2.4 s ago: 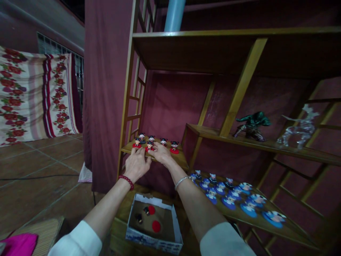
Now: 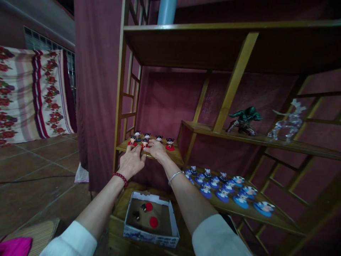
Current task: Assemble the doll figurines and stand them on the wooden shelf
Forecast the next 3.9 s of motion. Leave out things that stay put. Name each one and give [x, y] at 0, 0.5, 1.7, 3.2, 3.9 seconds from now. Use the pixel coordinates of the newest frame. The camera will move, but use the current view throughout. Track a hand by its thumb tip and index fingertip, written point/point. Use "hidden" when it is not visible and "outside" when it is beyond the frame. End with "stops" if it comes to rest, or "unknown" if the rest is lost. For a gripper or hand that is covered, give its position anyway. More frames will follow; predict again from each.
left hand: [145, 155]/[143, 147] [145, 155]/[142, 146] [144, 172]/[145, 156] [149, 216]/[150, 210] [148, 215]/[149, 211]
right hand: [143, 149]/[147, 142] [144, 150]/[147, 142] [152, 167]/[144, 161] [150, 210]/[147, 213] [152, 222]/[150, 221]

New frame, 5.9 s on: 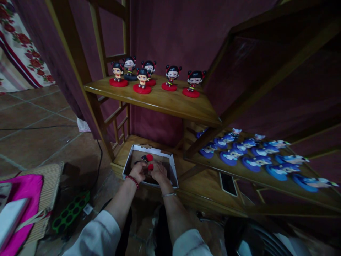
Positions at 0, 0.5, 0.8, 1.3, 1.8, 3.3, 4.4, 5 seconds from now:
round red figurine base: [151, 167] [149, 165] [149, 164] [150, 165] [152, 165] [151, 177] [146, 197] [148, 207]
right hand: [150, 172]/[151, 165] [150, 169]/[150, 162] [148, 168]/[149, 160] [148, 168]/[150, 160] [151, 170]/[152, 160] [158, 175]/[153, 167] [154, 192]/[148, 185] [155, 203]/[151, 194]

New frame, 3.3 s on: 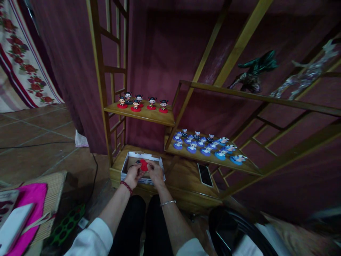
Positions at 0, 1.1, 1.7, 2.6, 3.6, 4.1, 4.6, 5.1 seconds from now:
round red figurine base: [144, 168] [141, 178] [142, 183] [137, 175] [135, 172] [135, 170] stops
left hand: [142, 165]/[142, 165] [139, 176]/[141, 174] [140, 181]/[142, 178] [134, 172]/[136, 173] [131, 173]/[134, 168] [129, 171]/[134, 165] stops
right hand: [149, 166]/[146, 161] [146, 174]/[142, 171] [147, 180]/[144, 176] [141, 173]/[139, 171] [142, 167]/[139, 167] [140, 165]/[139, 163] stops

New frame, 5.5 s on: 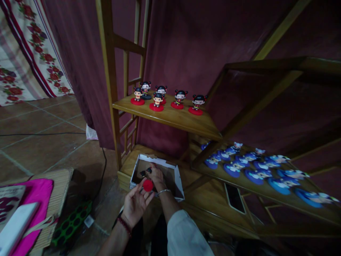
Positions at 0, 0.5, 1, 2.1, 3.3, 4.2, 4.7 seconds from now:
round red figurine base: [148, 185] [147, 185] [147, 188] [149, 198] [148, 207] [149, 210] [147, 204]
small black-haired doll figurine: [149, 170] [151, 171] [156, 174] [156, 189] [158, 194] stops
left hand: [139, 185]/[146, 177] [139, 185]/[145, 177] [140, 188]/[146, 180] [148, 202]/[148, 189] [147, 213]/[147, 198] [147, 214]/[148, 202] [146, 208]/[147, 197]
right hand: [149, 172]/[150, 166] [150, 174]/[150, 171] [157, 175]/[154, 169] [157, 192]/[158, 182] [154, 205]/[156, 189] [153, 207]/[155, 191] [151, 204]/[153, 191]

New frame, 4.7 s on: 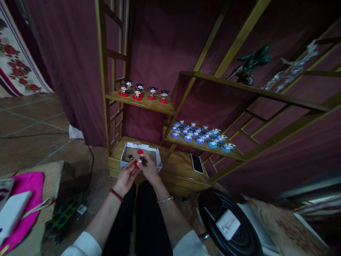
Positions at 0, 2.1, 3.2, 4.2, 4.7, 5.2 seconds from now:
round red figurine base: [136, 164] [137, 159] [138, 157] stops
small black-haired doll figurine: [142, 161] hidden [144, 153] stops
left hand: [135, 166]/[135, 160] [135, 162]/[135, 155] [136, 159]/[136, 153] [136, 157]/[137, 152] stops

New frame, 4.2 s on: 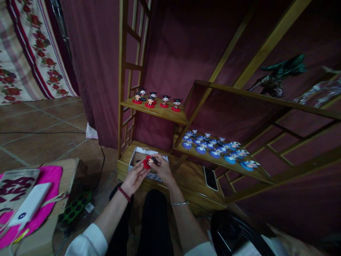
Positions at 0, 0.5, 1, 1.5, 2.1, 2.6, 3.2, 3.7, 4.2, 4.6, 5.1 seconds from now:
small black-haired doll figurine: [153, 161] [153, 159] [153, 159] [153, 160] [151, 159] [150, 157] stops
left hand: [144, 165]/[145, 160] [144, 163]/[146, 158] [144, 164]/[146, 159] [145, 164]/[146, 159] [144, 164]/[145, 160] [143, 162]/[144, 158] [142, 162]/[143, 156] stops
right hand: [150, 164]/[151, 157] [150, 161]/[152, 155] [150, 162]/[151, 155] [150, 163]/[151, 156] [149, 162]/[148, 156] [149, 161]/[147, 153] stops

